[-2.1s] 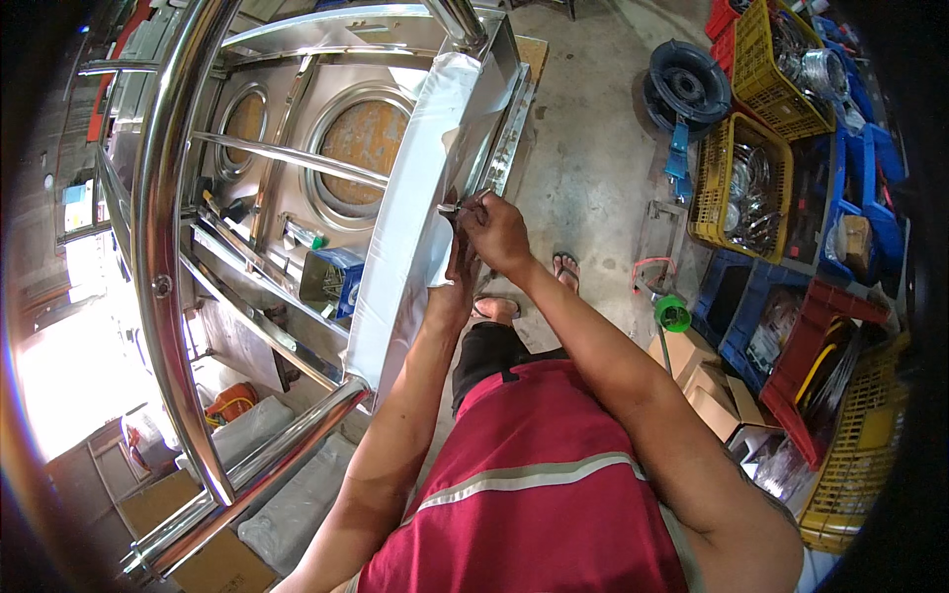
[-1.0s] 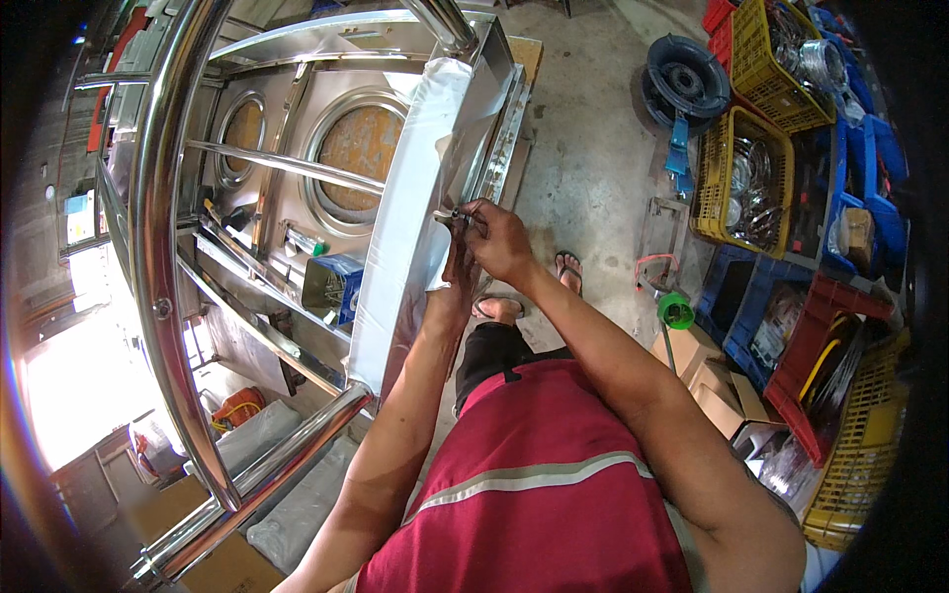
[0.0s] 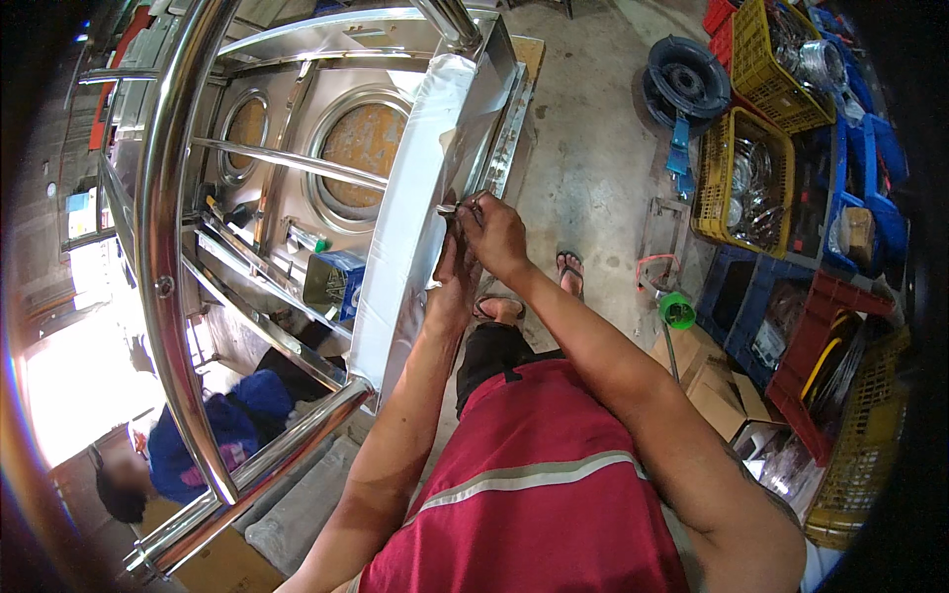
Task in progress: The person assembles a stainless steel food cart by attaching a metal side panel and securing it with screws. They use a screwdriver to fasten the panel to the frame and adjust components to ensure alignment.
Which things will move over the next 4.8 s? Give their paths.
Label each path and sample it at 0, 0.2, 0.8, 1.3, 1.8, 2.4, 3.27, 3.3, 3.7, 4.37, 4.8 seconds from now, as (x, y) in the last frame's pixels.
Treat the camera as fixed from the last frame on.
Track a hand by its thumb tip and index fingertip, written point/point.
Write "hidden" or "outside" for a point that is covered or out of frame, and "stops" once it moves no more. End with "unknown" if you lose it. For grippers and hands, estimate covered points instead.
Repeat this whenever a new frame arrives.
left hand: (450, 237)/(462, 214) (450, 234)/(464, 213) (440, 242)/(458, 230) (444, 241)/(460, 226) (443, 242)/(461, 229) (481, 308)/(484, 319) (400, 176)/(418, 187) (400, 177)/(418, 188) (387, 167)/(408, 175) (369, 169)/(392, 177) (367, 168)/(389, 173)
right hand: (461, 208)/(471, 209) (460, 209)/(471, 214) (488, 214)/(487, 206) (474, 216)/(475, 208) (475, 214)/(472, 206) (468, 216)/(465, 218) (465, 221)/(464, 224) (465, 221)/(464, 223) (468, 218)/(466, 222) (455, 216)/(455, 214) (450, 217)/(453, 211)

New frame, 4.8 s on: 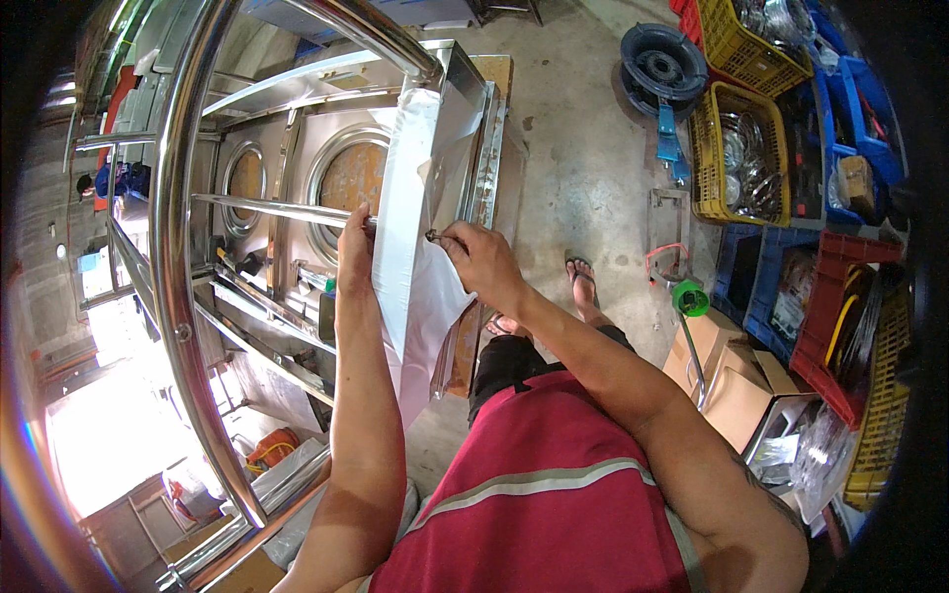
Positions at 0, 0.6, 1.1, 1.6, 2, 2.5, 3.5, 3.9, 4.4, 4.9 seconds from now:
small metal hex key: (445, 239) hidden hidden (381, 469) (328, 436) (367, 395) hidden hidden (342, 381) (340, 392)
blue tin of bolts: (345, 322) (345, 322) (345, 322) (345, 322) (345, 322) (345, 322) (370, 315) (362, 315) (338, 323) (338, 323)
left hand: (361, 205)/(383, 208) (373, 196)/(388, 214) (499, 437)/(505, 414) (357, 472)/(361, 464) (278, 381)/(279, 370) (342, 307)/(349, 303) (289, 287)/(295, 277) (289, 292)/(296, 284) (320, 295)/(327, 284) (312, 269)/(317, 258)
right hand: (442, 242)/(445, 236) (476, 229)/(474, 237) (515, 366)/(516, 359) (371, 475)/(375, 467) (307, 417)/(311, 402) (356, 365)/(357, 355) (373, 321)/(378, 321) (370, 320)/(378, 319) (338, 362)/(346, 367) (342, 374)/(343, 378)

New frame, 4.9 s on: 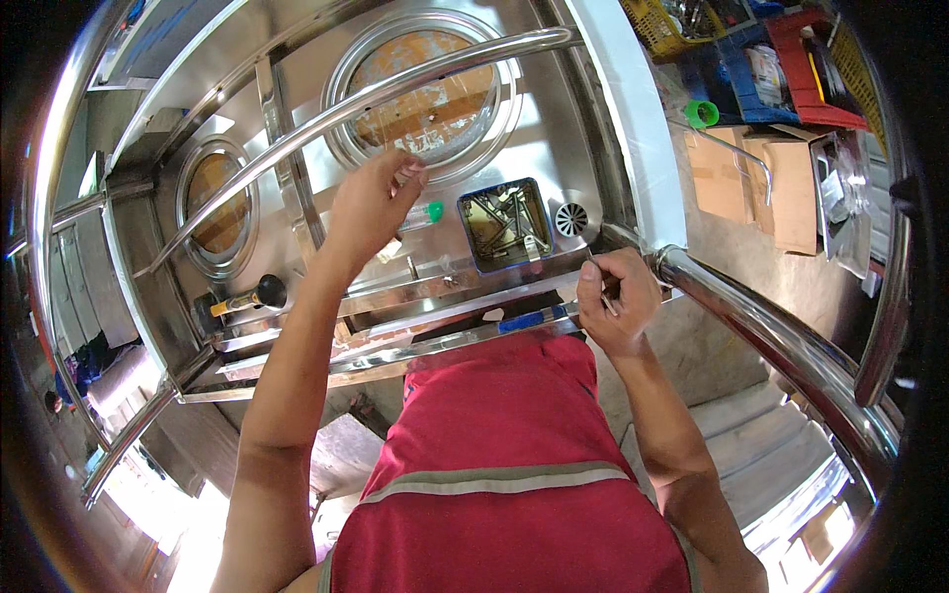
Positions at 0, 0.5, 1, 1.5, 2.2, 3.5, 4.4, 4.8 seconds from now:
small metal hex key: (602, 289) (615, 282) (618, 282) (620, 276) (619, 280) (632, 265) (627, 264) (469, 273)
left hand: (422, 178)/(415, 167) (510, 215)/(509, 191) (470, 266)/(458, 255) (512, 232)/(517, 221) (506, 210)/(500, 212) (562, 268)/(572, 248) (514, 220)/(510, 207) (371, 332)/(357, 291)
right hand: (589, 263)/(596, 265) (599, 249)/(606, 252) (604, 247)/(610, 248) (604, 246)/(611, 249) (604, 247)/(610, 248) (619, 238)/(623, 238) (613, 239)/(616, 239) (422, 275)/(423, 275)

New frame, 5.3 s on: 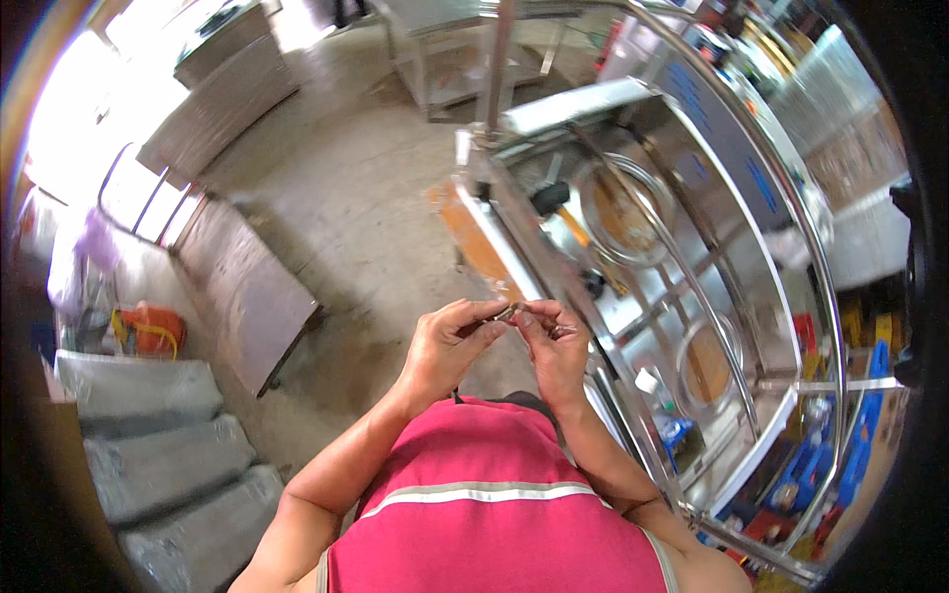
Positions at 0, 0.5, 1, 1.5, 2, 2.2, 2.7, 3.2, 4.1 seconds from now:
small metal hex key: (546, 326) (420, 172) (420, 88) (451, 80) (516, 107) (542, 120) (601, 153) (601, 138) (603, 141)
small metal nut: (504, 314) (389, 176) (399, 90) (438, 69) (521, 99) hidden hidden hidden hidden
left hand: (498, 331)/(498, 311) (380, 184)/(381, 179) (390, 88)/(397, 93) (433, 60)/(445, 66) (530, 95)/(524, 96) (561, 131)/(553, 131) (566, 155)/(560, 153) (569, 151)/(563, 158) (584, 132)/(579, 136)
right hand: (521, 315)/(522, 307) (396, 165)/(397, 162) (404, 87)/(407, 86) (443, 70)/(446, 74) (540, 93)/(539, 97) (601, 140)/(597, 145) (603, 150)/(602, 156) (602, 134)/(604, 139) (606, 137)/(607, 140)

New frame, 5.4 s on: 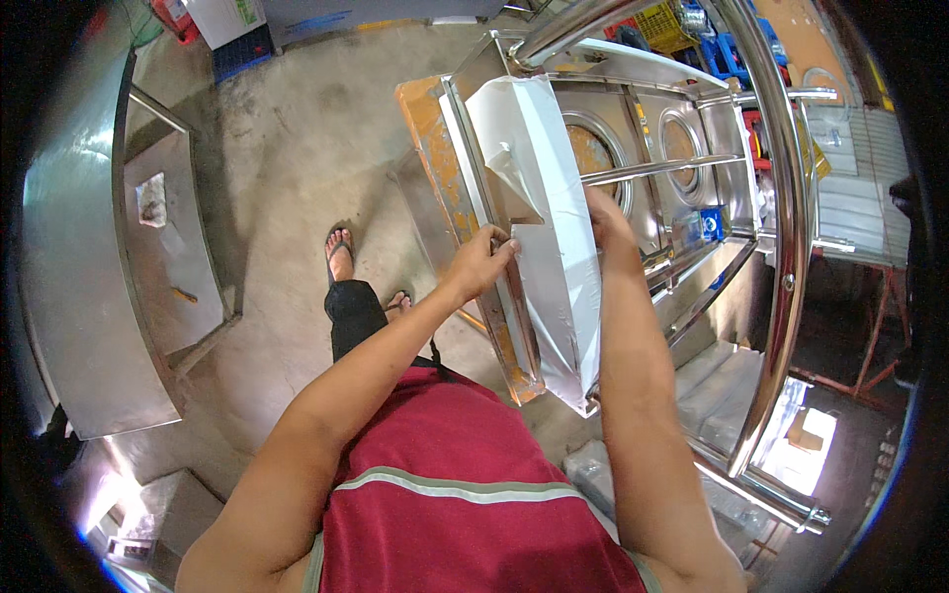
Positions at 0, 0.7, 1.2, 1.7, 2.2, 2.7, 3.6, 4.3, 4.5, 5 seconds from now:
small metal nut: hidden hidden hidden hidden (491, 225) (532, 222) (532, 224) (533, 228) (533, 221) (533, 220)
left hand: (514, 243)/(501, 241) (517, 246)/(513, 242) (533, 293)/(525, 289) (470, 273)/(466, 257) (509, 231)/(507, 223) (529, 228)/(525, 216) stops
right hand: (560, 188)/(550, 192) (583, 186)/(568, 189) (585, 182)/(560, 192) (597, 178)/(571, 189) (606, 185)/(583, 192) (584, 196)/(560, 206) (576, 208)/(555, 214) stops

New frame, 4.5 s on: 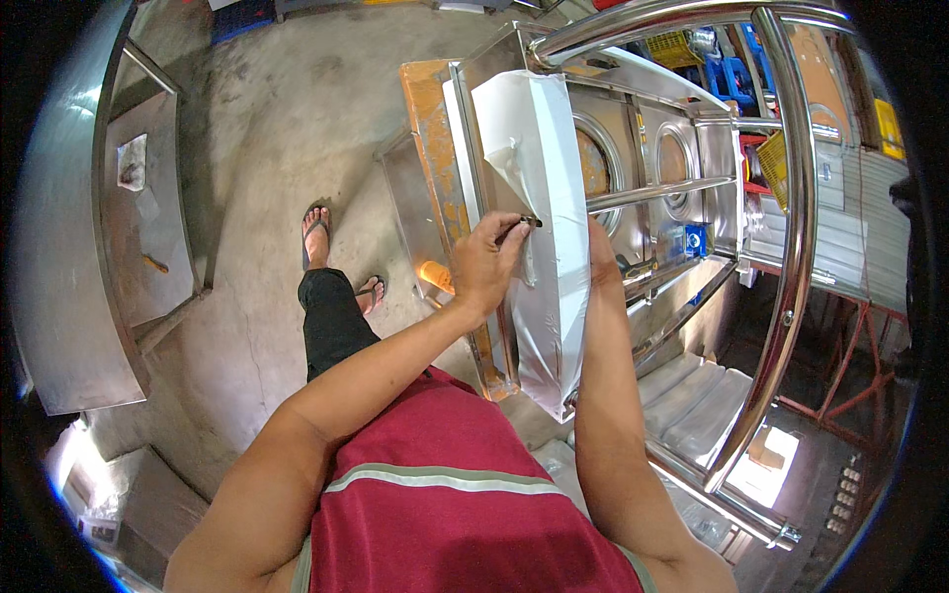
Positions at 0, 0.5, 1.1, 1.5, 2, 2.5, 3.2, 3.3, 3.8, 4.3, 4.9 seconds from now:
small metal hex key: hidden hidden hidden hidden hidden hidden hidden hidden hidden (563, 313) (479, 220)
small metal nut: (528, 221) (528, 219) (528, 222) (527, 218) (526, 218) (528, 220) (505, 212) stops
left hand: (523, 228)/(517, 222) (522, 228)/(518, 222) (522, 230)/(521, 216) (524, 227)/(522, 214) (520, 231)/(514, 219) (526, 221)/(520, 214) (500, 203)/(491, 208) (501, 207)/(491, 218) (503, 220)/(494, 218) (592, 192)/(598, 178) (562, 217)/(536, 209)
right hand: (568, 208)/(547, 212) (567, 211)/(545, 212) (566, 210)/(542, 211) (567, 208)/(542, 209) (568, 208)/(544, 208) (563, 204)/(541, 203) (551, 192)/(527, 196) (550, 192)/(528, 195) (541, 193)/(521, 198) (576, 286)/(572, 287) (496, 209)/(487, 209)

